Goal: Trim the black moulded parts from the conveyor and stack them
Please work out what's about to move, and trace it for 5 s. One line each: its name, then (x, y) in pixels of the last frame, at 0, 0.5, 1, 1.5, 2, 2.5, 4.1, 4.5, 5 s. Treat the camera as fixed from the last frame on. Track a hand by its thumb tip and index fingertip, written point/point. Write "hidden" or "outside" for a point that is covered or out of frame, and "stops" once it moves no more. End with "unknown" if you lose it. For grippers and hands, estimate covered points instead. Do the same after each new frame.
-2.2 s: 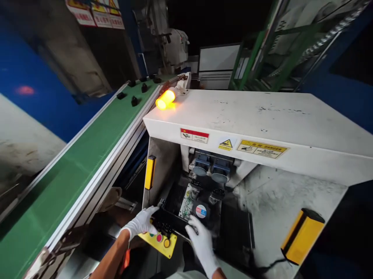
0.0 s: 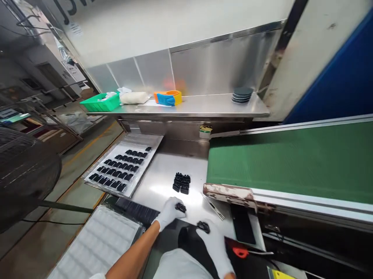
black moulded part: (181, 207) (167, 196) stops
black moulded part: (203, 226) (184, 204) stops
left hand: (185, 218)/(185, 210) (187, 210)/(185, 210) outside unknown
right hand: (204, 231)/(203, 227) (222, 251)/(225, 241) outside unknown

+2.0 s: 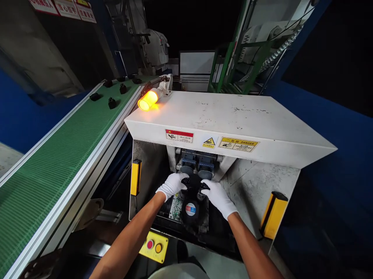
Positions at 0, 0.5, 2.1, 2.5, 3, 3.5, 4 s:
black moulded part: (96, 97) (96, 97) (96, 97) (96, 97) (96, 97) (99, 99) outside
black moulded part: (112, 103) (112, 103) (112, 103) (112, 103) (113, 100) (110, 103) (25, 225)
left hand: (184, 188)/(190, 178) (193, 181)/(191, 178) outside (59, 235)/(68, 244) (80, 105)/(85, 111) (102, 101)/(99, 98) outside
right hand: (204, 191)/(200, 182) (200, 184)/(199, 183) (145, 253)/(137, 250) (104, 224)/(101, 227) (106, 101)/(113, 94) (105, 102)/(107, 100) outside

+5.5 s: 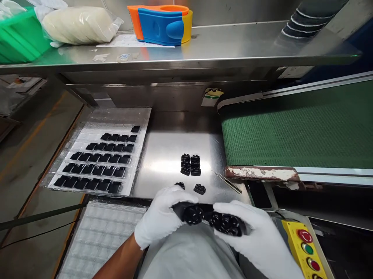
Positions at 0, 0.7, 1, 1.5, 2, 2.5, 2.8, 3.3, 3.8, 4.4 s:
black moulded part: (189, 213) (190, 222) (192, 219) (194, 210) (171, 204) (169, 198) (186, 215) (184, 226) (180, 231) (187, 235)
black moulded part: (226, 224) (215, 235) (222, 238) (219, 220) (211, 179) (198, 181) stops
trimming knife with pale handle: (228, 183) (228, 183) (228, 183) (228, 183) (228, 183) (221, 179) (223, 190) (199, 230) (192, 234) (198, 239)
left hand: (196, 214)/(198, 205) (182, 214)/(188, 212) (196, 224)/(196, 208) (204, 220)/(198, 206) (176, 215)/(175, 201) (167, 192)/(170, 184) (202, 240)/(195, 209) (199, 258)/(196, 223) (195, 263)/(192, 230) (204, 268)/(201, 236)
right hand: (214, 226)/(210, 210) (227, 225)/(214, 211) (230, 225)/(223, 204) (211, 222)/(208, 205) (210, 181)/(210, 177) (222, 183)/(224, 177) (220, 190)/(218, 184) (216, 228)/(198, 210) (215, 234)/(187, 213) (224, 243)/(202, 222)

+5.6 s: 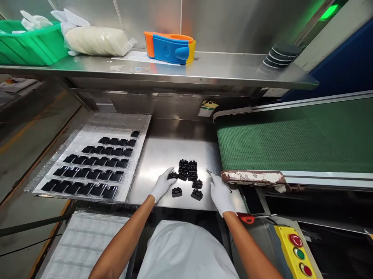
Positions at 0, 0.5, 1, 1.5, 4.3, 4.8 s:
black moulded part: (173, 176) (178, 181) (181, 178) stops
trimming knife with pale handle: (212, 175) (219, 180) stops
left hand: (174, 178)/(174, 167) (177, 183)/(177, 178) (184, 182)/(178, 163) (174, 178)/(172, 167) unknown
right hand: (212, 182)/(210, 177) (197, 186)/(196, 175) (192, 186)/(198, 168) (201, 185)/(202, 176) unknown

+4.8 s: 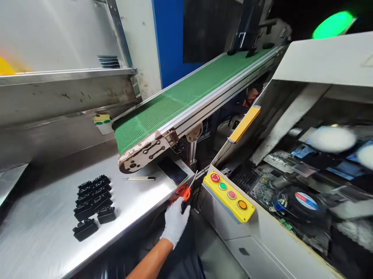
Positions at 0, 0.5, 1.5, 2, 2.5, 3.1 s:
black moulded part: (85, 229) (85, 229) (85, 229) (81, 233) (152, 252) (156, 260)
orange-handled screwdriver: (185, 195) (192, 193) hidden hidden outside outside
left hand: (187, 207)/(185, 205) (187, 200)/(187, 189) (137, 266)/(135, 253) (96, 235)/(90, 234) (152, 241)/(154, 241) (154, 264)/(160, 245)

